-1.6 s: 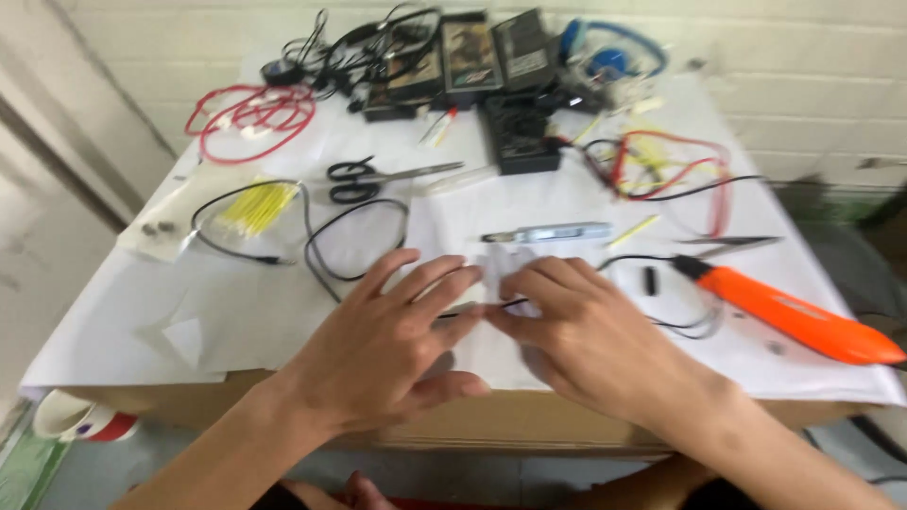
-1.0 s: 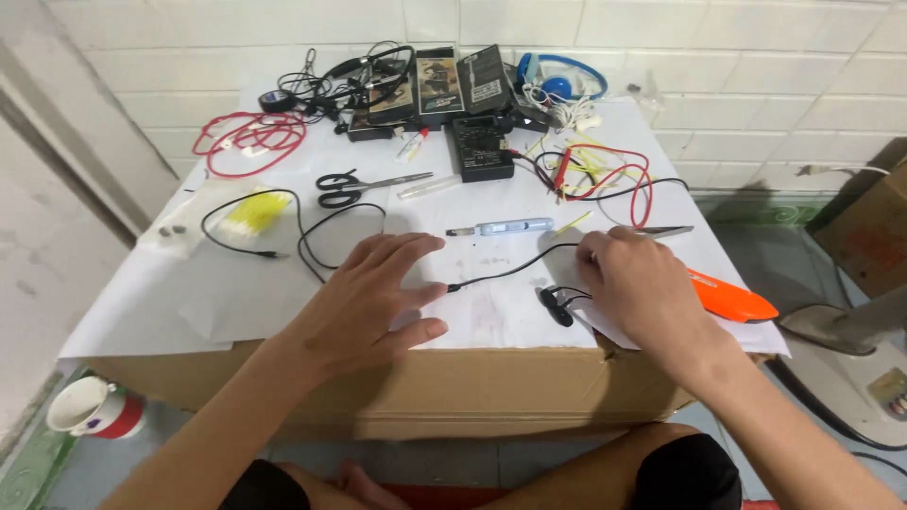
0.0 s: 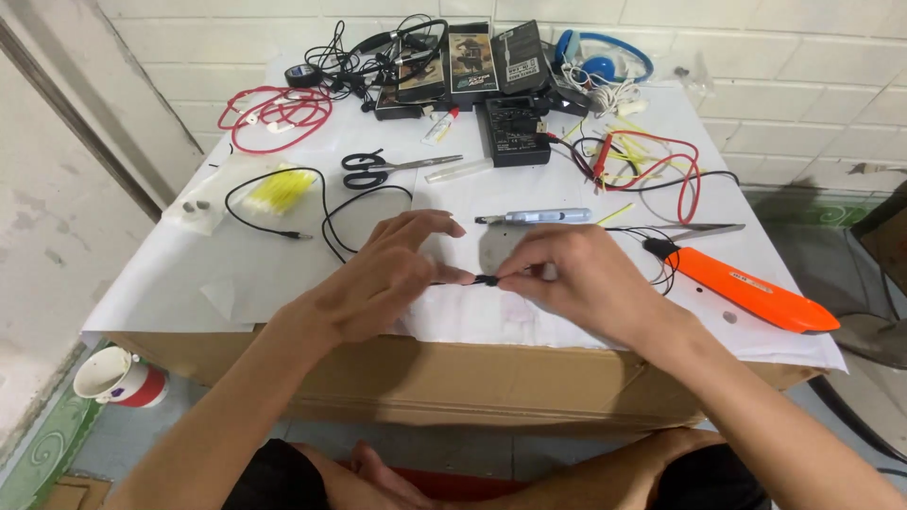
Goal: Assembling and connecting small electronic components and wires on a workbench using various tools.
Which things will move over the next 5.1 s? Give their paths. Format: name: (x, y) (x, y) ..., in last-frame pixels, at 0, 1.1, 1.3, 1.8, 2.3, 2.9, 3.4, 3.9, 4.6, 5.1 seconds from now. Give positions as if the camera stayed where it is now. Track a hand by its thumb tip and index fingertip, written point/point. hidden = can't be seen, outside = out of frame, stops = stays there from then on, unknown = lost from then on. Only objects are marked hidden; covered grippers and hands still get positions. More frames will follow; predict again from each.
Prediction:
black earphone cable: (479, 279) (459, 284) (460, 285) (459, 283) (454, 281) (456, 284) (456, 284) (462, 279) (473, 285) (480, 286)
small black plastic cover: (490, 280) (462, 283) (463, 285) (461, 283) (456, 281) (458, 284) (456, 284) (464, 285) (475, 286) (481, 288)
left hand: (432, 268)/(466, 286) (449, 285)/(455, 278) (449, 287)/(452, 278) (442, 278)/(446, 271) (445, 282)/(449, 270) (442, 282)/(446, 275) (444, 283)/(446, 277) (455, 283)/(453, 278) (458, 292)/(459, 289) (464, 291)/(461, 294)
right hand: (509, 288)/(502, 284) (481, 287)/(478, 284) (480, 288)/(476, 283) (479, 285)/(479, 282) (470, 281)/(466, 279) (472, 284)/(466, 287) (474, 286)/(478, 293) (482, 291)/(473, 297) (502, 291)/(484, 282) (504, 288)/(497, 282)

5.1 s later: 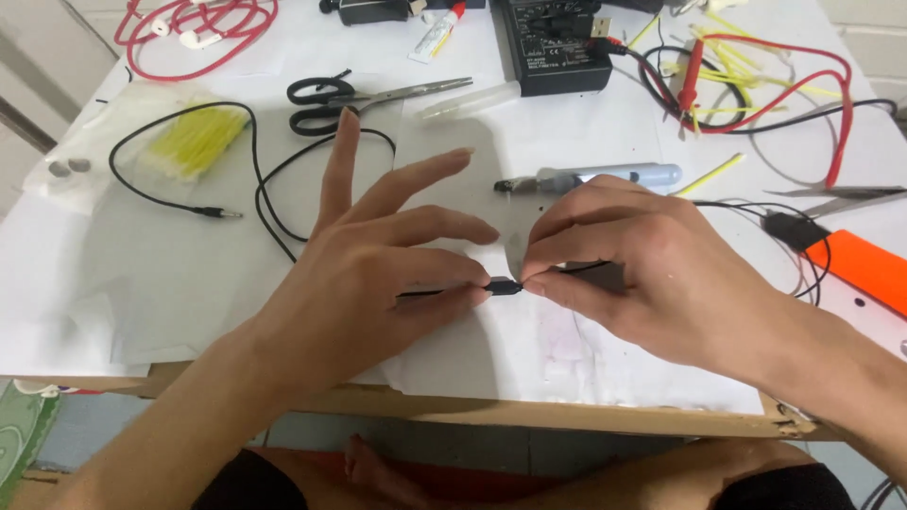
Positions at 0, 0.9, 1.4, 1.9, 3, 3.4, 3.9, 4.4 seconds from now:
black earphone cable: (502, 286) (518, 289) (522, 292) (526, 294) (518, 288) (517, 289) (485, 292) (495, 298)
small black plastic cover: (503, 286) (518, 289) (523, 292) (526, 294) hidden hidden hidden hidden
left hand: (477, 294)/(474, 298) (491, 303)/(502, 298) (504, 305)/(500, 301) (504, 314)/(511, 304) (508, 301)/(499, 309) (490, 336)/(480, 308) (460, 284)/(459, 286) (468, 293)/(448, 288)
right hand: (539, 288)/(529, 279) (606, 305)/(542, 290) (592, 330)/(565, 301) (618, 329)/(568, 293) (602, 335)/(535, 297) (591, 319)/(529, 289) (544, 321)/(519, 320) (516, 330)/(512, 285)

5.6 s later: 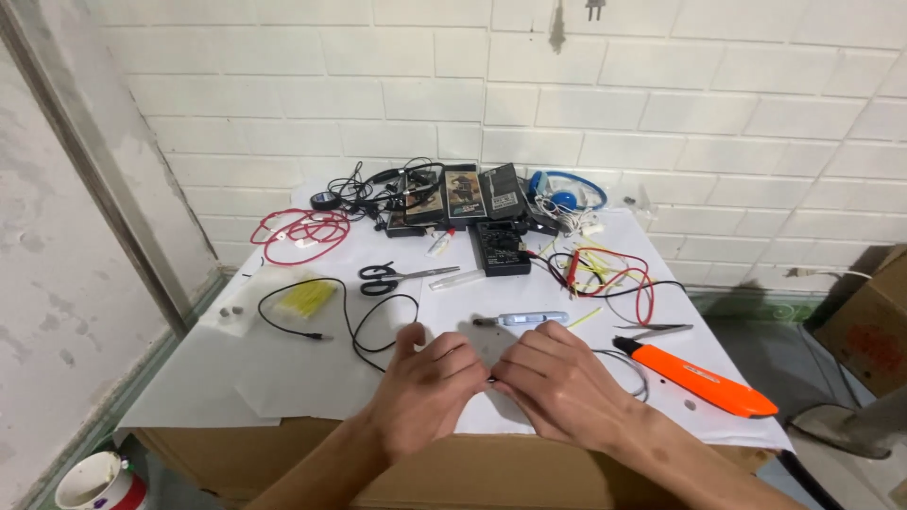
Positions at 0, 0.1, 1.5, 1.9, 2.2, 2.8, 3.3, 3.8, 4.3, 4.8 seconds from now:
black earphone cable: (492, 378) (491, 372) (498, 314) (501, 312) (498, 309) (490, 300) (492, 297) stops
left hand: (478, 380)/(481, 382) (476, 369)/(480, 371) (492, 302)/(491, 315) (505, 308)/(495, 306) (491, 305)/(491, 308) (482, 290)/(479, 309) (489, 293)/(487, 301) (486, 286)/(493, 290) (492, 285)/(492, 293) (485, 287)/(487, 299)
right hand: (498, 383)/(499, 378) (496, 375)/(500, 370) (501, 318)/(505, 314) (506, 312)/(515, 311) (501, 309)/(510, 310) (497, 305)/(513, 316) (494, 301)/(506, 309) (499, 290)/(507, 303) (497, 293)/(504, 294) (501, 289)/(514, 300)

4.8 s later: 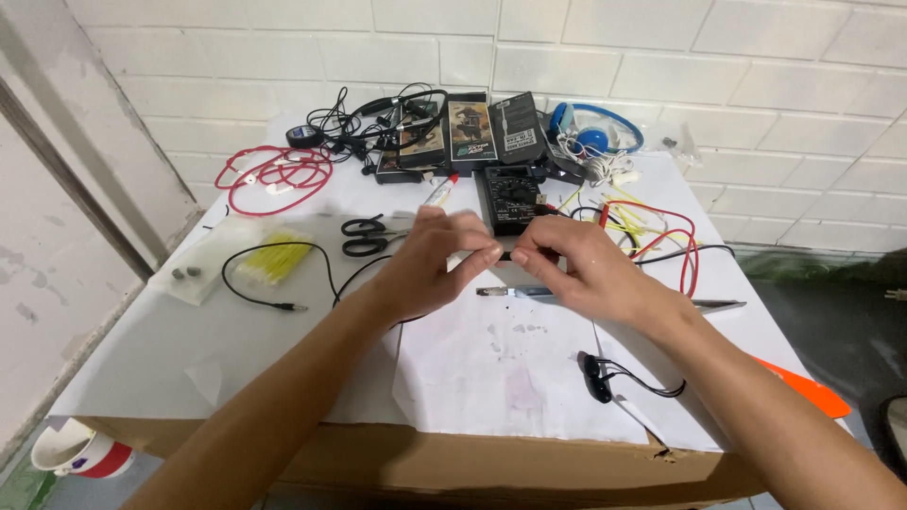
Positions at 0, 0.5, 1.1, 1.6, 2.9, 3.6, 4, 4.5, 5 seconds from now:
left hand: (496, 252)/(497, 267) (488, 249)/(494, 252) (493, 251)/(489, 265) (495, 246)/(497, 258) (500, 264)/(504, 275) (499, 262)/(512, 262) (499, 260)/(511, 262) (493, 260)/(505, 268) (497, 258)/(514, 254)
right hand: (517, 255)/(533, 269) (518, 253)/(529, 265) (507, 261)/(514, 261) (518, 249)/(512, 258) (516, 272)/(546, 287) (522, 259)/(535, 274) stops

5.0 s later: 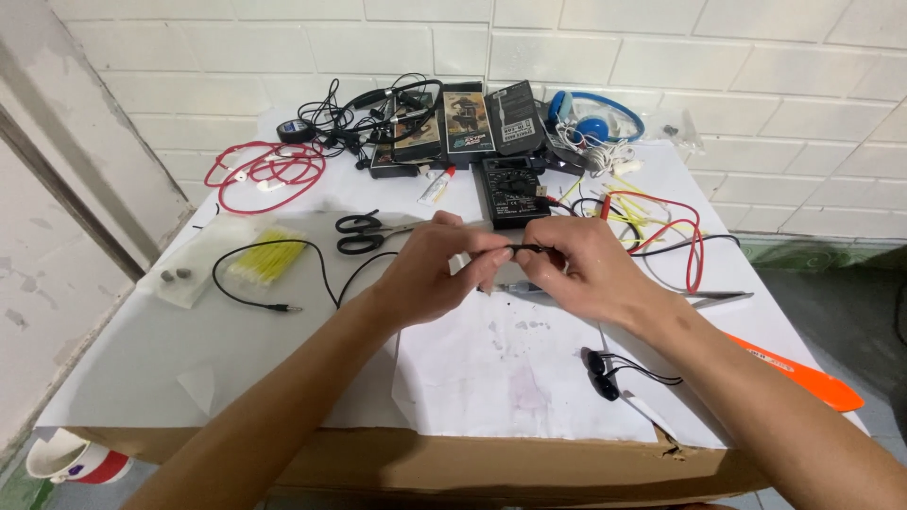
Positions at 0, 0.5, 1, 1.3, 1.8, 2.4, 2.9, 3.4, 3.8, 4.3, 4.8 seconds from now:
black earphone cable: (516, 248) (520, 255) (505, 234) (506, 229) (503, 223) (508, 265) (498, 279) stops
light blue pen-shaped tool: (526, 288) (526, 288) (526, 288) (526, 288) (526, 288) (526, 288) (534, 299) (538, 279) (560, 274) (557, 278) (571, 253)
left hand: (497, 255)/(515, 251) (489, 258)/(512, 267) (498, 236)/(502, 257) (499, 229)/(504, 247) (494, 226)/(492, 255) (200, 156)/(193, 169) unknown
right hand: (529, 257)/(542, 274) (521, 265)/(547, 280) (516, 244)/(520, 265) (513, 240)/(528, 261) (500, 251)/(521, 259) (525, 265)/(526, 259) (525, 307)/(518, 282) (527, 278)/(521, 267) (529, 279)/(522, 254) (540, 283)/(531, 256) (553, 260)/(519, 227)

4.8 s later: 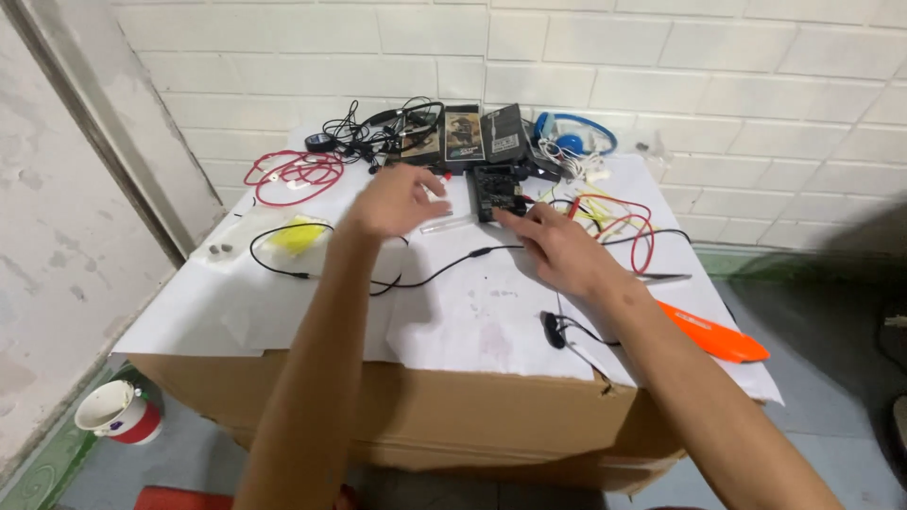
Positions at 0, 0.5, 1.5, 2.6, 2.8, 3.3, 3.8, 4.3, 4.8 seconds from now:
light blue pen-shaped tool: (531, 231) (527, 235) (507, 254) (511, 268) (521, 260) (514, 261) (515, 264) (522, 258) (536, 242)
left hand: (453, 211)/(448, 198) (469, 256)/(469, 247) (465, 252)/(464, 266) (467, 251)/(470, 255) (466, 249)/(467, 253) (464, 250)/(461, 253) (463, 249)/(460, 253) (466, 249)/(461, 251) (471, 245)/(469, 241)
right hand: (524, 243)/(498, 215) (513, 244)/(502, 228) (509, 265)/(505, 259) (515, 272)/(501, 264) (523, 268)/(512, 262) (515, 274)/(499, 264) (512, 271)/(495, 261) (519, 262)/(507, 252) (525, 242)/(517, 229)

